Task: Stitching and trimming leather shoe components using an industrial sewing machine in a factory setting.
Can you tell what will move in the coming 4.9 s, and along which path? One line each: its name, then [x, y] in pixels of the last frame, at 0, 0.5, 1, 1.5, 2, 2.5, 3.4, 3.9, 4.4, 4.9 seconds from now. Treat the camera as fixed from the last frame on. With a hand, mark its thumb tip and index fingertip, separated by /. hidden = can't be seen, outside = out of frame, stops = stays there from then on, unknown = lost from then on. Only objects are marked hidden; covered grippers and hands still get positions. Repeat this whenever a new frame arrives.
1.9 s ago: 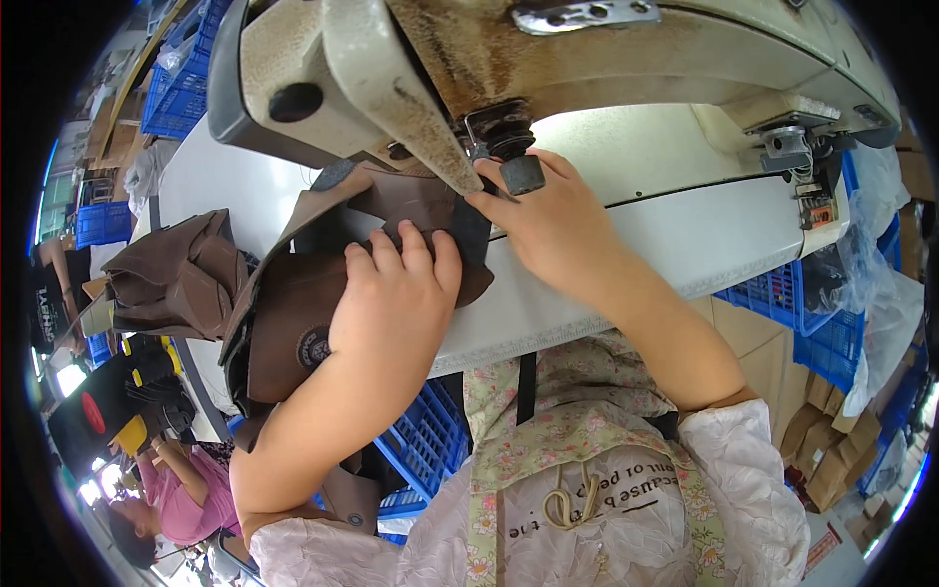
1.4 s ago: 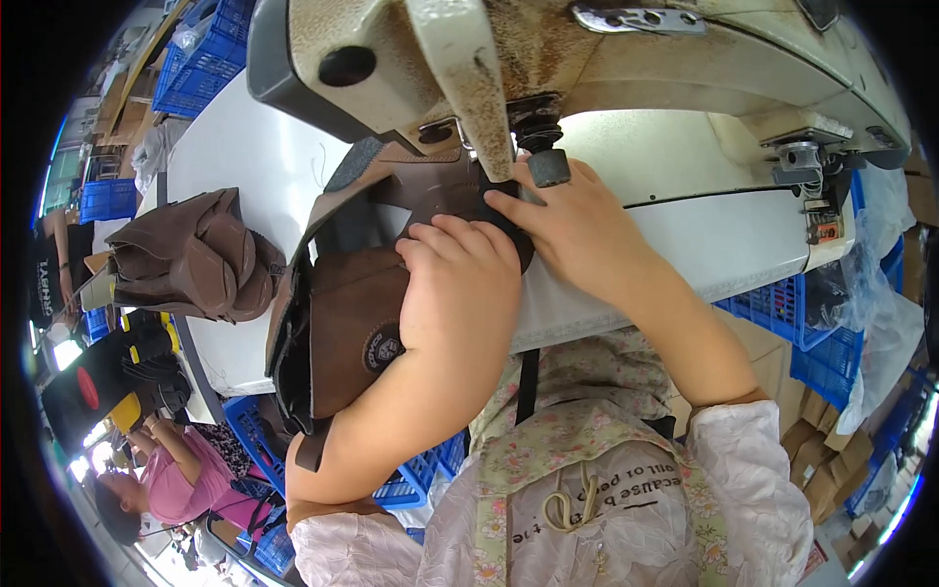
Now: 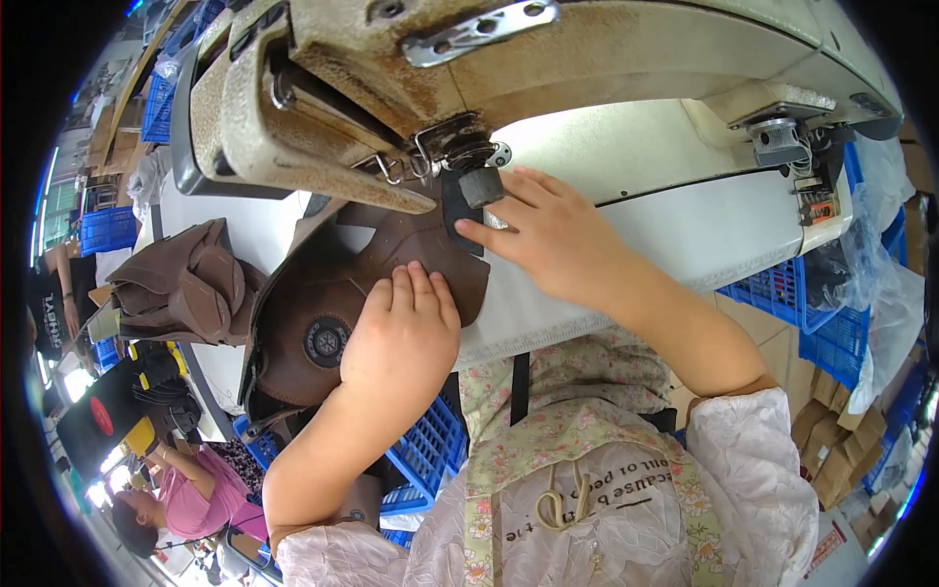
brown leather boot upper with round badge: [367, 276] [361, 272] [364, 271] [366, 271] [366, 270] [385, 274] [388, 253] [367, 230] [351, 223] [339, 222]
left hand: [426, 324]/[427, 276] [423, 324]/[424, 279] [423, 326]/[425, 276] [425, 330]/[425, 276] [428, 327]/[426, 276] [455, 317]/[452, 272] [468, 281]/[461, 240] [449, 256]/[443, 231] [463, 246]/[450, 206] [446, 247]/[449, 207]
right hand: [503, 246]/[473, 225] [499, 244]/[471, 223] [500, 253]/[471, 223] [507, 260]/[473, 242] [506, 260]/[474, 240] [521, 238]/[489, 228] [540, 202]/[500, 199] [539, 185]/[463, 188] [523, 176]/[502, 173] [523, 171]/[491, 172]

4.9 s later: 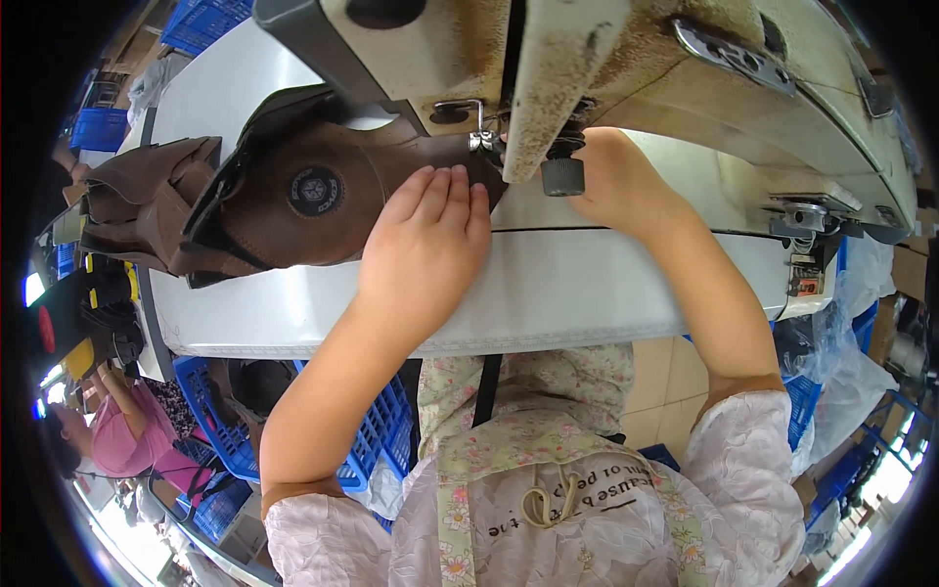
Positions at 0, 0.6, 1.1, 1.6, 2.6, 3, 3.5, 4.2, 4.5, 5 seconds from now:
brown leather boot upper with round badge: [352, 169] [346, 136] [351, 123] [358, 102] [365, 78] [354, 74] [313, 81] [260, 50] [262, 47] [267, 53]
left hand: [458, 226]/[473, 186] [452, 194]/[457, 175] [449, 207]/[457, 180] [438, 196]/[450, 171] [452, 189]/[458, 170] [453, 166]/[455, 152] [443, 167]/[453, 148] [434, 182]/[447, 164] [434, 180]/[449, 159] [435, 178]/[449, 154]
right hand: [557, 173]/[525, 164] [553, 174]/[529, 162] [560, 160]/[535, 153] [543, 174]/[559, 178] [548, 174]/[557, 181] [542, 166]/[563, 179] [538, 172]/[549, 176] stops

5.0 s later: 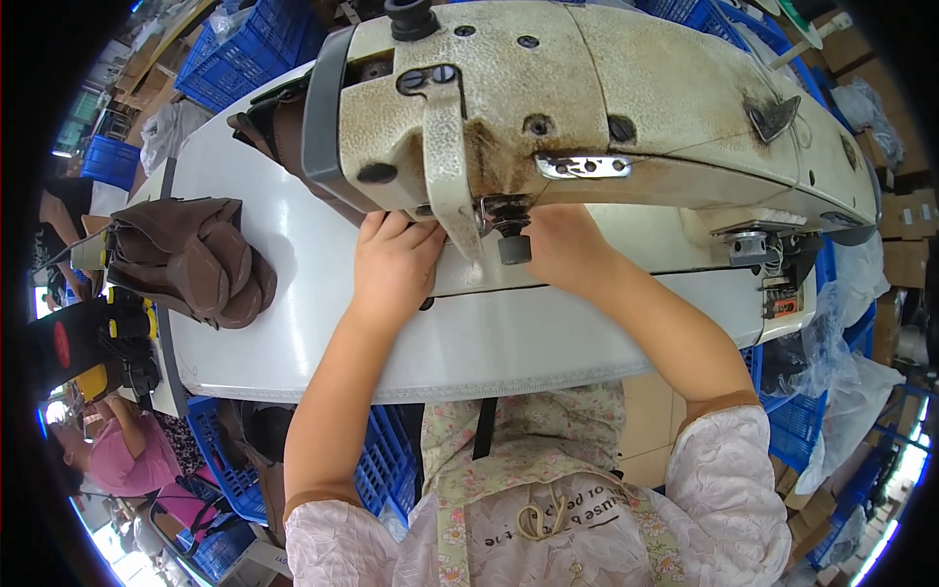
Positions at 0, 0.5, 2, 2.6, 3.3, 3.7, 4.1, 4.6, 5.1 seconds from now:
brown leather boot upper with round badge: [285, 132] [291, 135] [321, 182] [366, 183] [286, 194] [281, 199] [276, 204] [126, 189] [117, 328]
orange thread snips: [784, 305] [784, 305] [639, 400] [407, 290] [425, 295] [391, 269] [394, 256] [426, 400] [295, 421]
left hand: [429, 246]/[441, 225] [431, 239]/[441, 224] [425, 234]/[423, 222] [448, 259]/[434, 230] [353, 236]/[351, 190] unknown
right hand: [515, 240]/[531, 239] [520, 236]/[508, 225] [665, 366]/[662, 332] [342, 296]/[470, 171] [422, 251]/[398, 268] [391, 216]/[370, 233] [388, 207]/[376, 222] [393, 373]/[372, 338] [297, 447]/[264, 385]

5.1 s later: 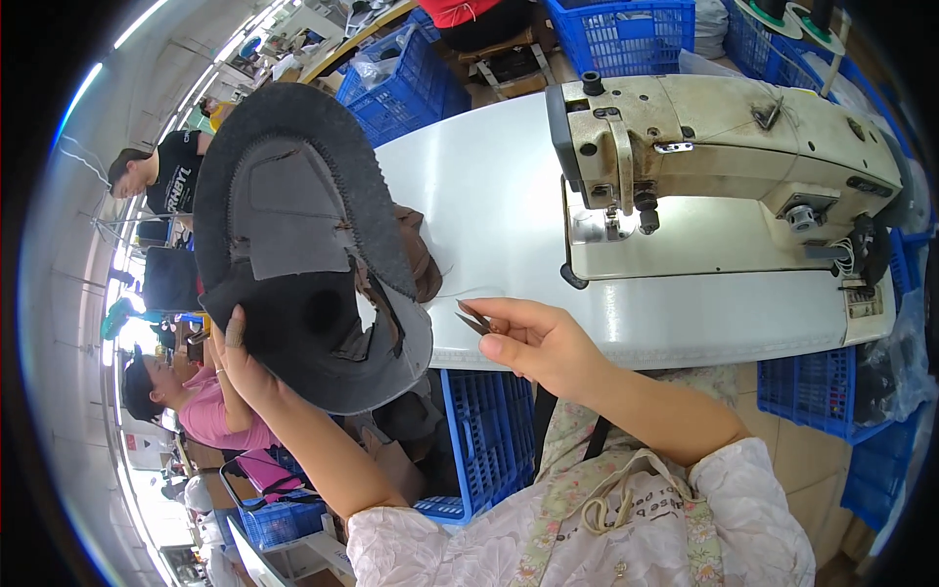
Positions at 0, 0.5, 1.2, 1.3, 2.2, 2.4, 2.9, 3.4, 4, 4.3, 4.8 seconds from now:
brown leather boot upper with round badge: [308, 257] [324, 262] [272, 348] [243, 412] hidden hidden hidden hidden hidden hidden hidden
orange thread snips: [481, 324] [454, 314] [517, 364] [553, 357] [566, 371] [608, 363] [620, 369] [856, 307] stops
brown leather boot upper with zipper: [417, 252] [417, 252] [417, 252] [417, 252] [357, 252] [374, 236] [315, 207] [483, 194] [792, 208] [707, 160] [705, 156]
curved black strip: hidden hidden hidden hidden hidden hidden hidden hidden [876, 227] [862, 243] [886, 229]
left hand: [237, 310]/[229, 288] [258, 313]/[247, 288] [228, 403]/[216, 383] [213, 458]/[204, 442] [359, 219]/[344, 238] [358, 209]/[342, 223] [290, 198]/[285, 214] [253, 256]/[238, 255] [339, 239]/[295, 229] [316, 248]/[294, 257] [323, 244]/[296, 253]
right hand: [479, 342]/[458, 302] [457, 334]/[435, 294] [519, 383]/[500, 341] [545, 377]/[528, 340] [569, 386]/[556, 355] [602, 380]/[594, 350] [617, 385]/[610, 353] [842, 324]/[840, 302] [874, 220]/[882, 214] [859, 225]/[864, 210] [886, 232]/[891, 217]

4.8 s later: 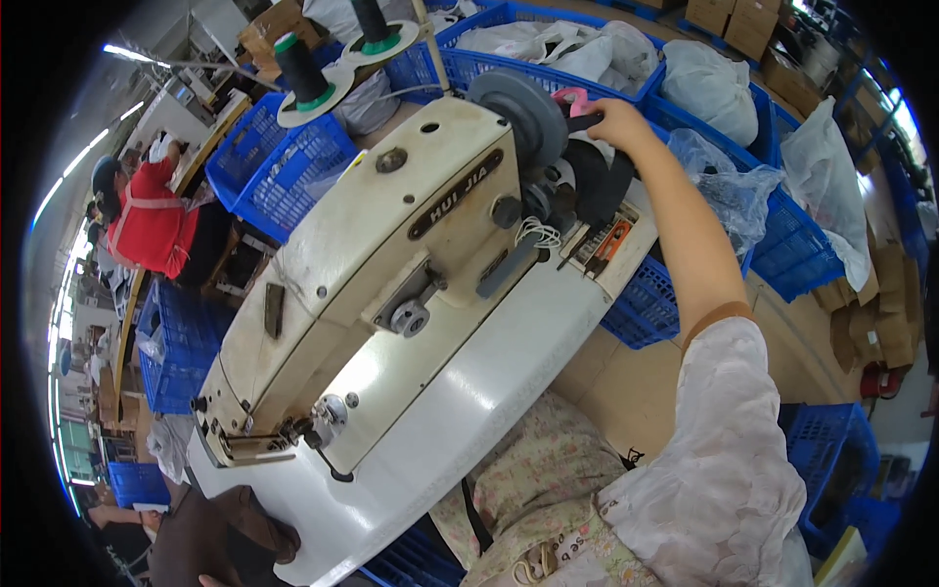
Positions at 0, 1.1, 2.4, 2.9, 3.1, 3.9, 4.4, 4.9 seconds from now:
brown leather boot upper with zipper: [198, 543] [307, 544] [335, 490] [331, 488] [322, 489] stops
curved black strip: [591, 132] [396, 471] [432, 421] [414, 425] [374, 430] [443, 430] stops
left hand: [199, 574]/[197, 580] [348, 521]/[319, 506] [375, 489]/[353, 446] [376, 477]/[359, 435] [377, 472]/[361, 432] [371, 473]/[353, 439] [372, 482]/[353, 436] [370, 478]/[349, 431]
right hand: [593, 136]/[590, 114] [402, 494]/[407, 487] [434, 420]/[419, 409] [416, 435]/[405, 420] [385, 448]/[374, 428] [380, 456]/[370, 433] [379, 457]/[369, 435] [374, 449]/[364, 430]

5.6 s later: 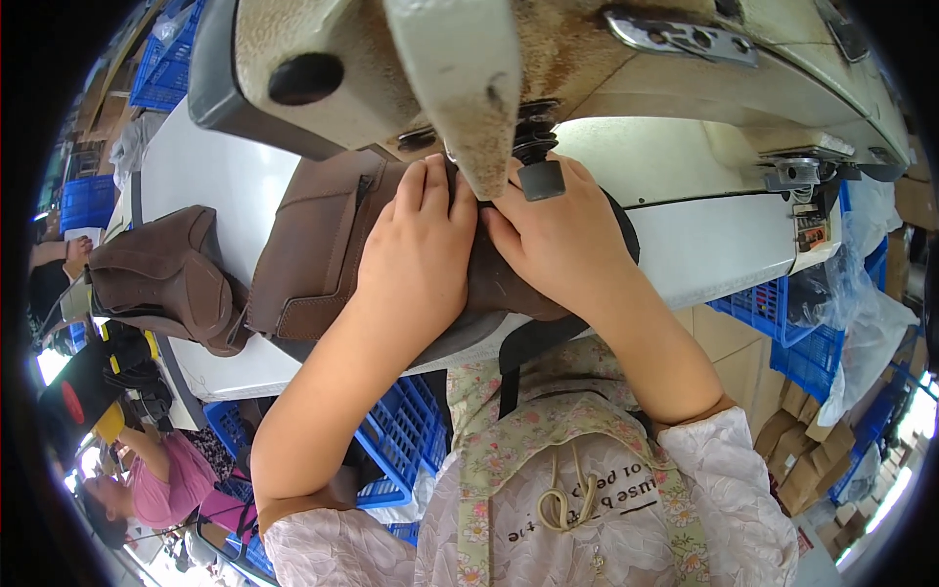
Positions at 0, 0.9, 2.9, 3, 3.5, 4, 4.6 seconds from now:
brown leather boot upper with zipper: [384, 249] [379, 247] [388, 247] [387, 248] [387, 228] [378, 205] [366, 197]
curved black strip: [628, 242] [627, 238] [625, 227] [627, 226] [574, 298] [539, 300] [547, 293]
left hand: [448, 237]/[457, 171] [448, 234]/[458, 165] [441, 244]/[459, 187] [443, 244]/[458, 194] [429, 230]/[453, 177] [425, 213]/[446, 176] [480, 276]/[463, 187]
right hand: [495, 216]/[505, 204] [493, 211]/[502, 198] [499, 217]/[504, 193] [499, 218]/[505, 196] [508, 204]/[511, 180] [502, 205]/[497, 176] [513, 217]/[506, 182]

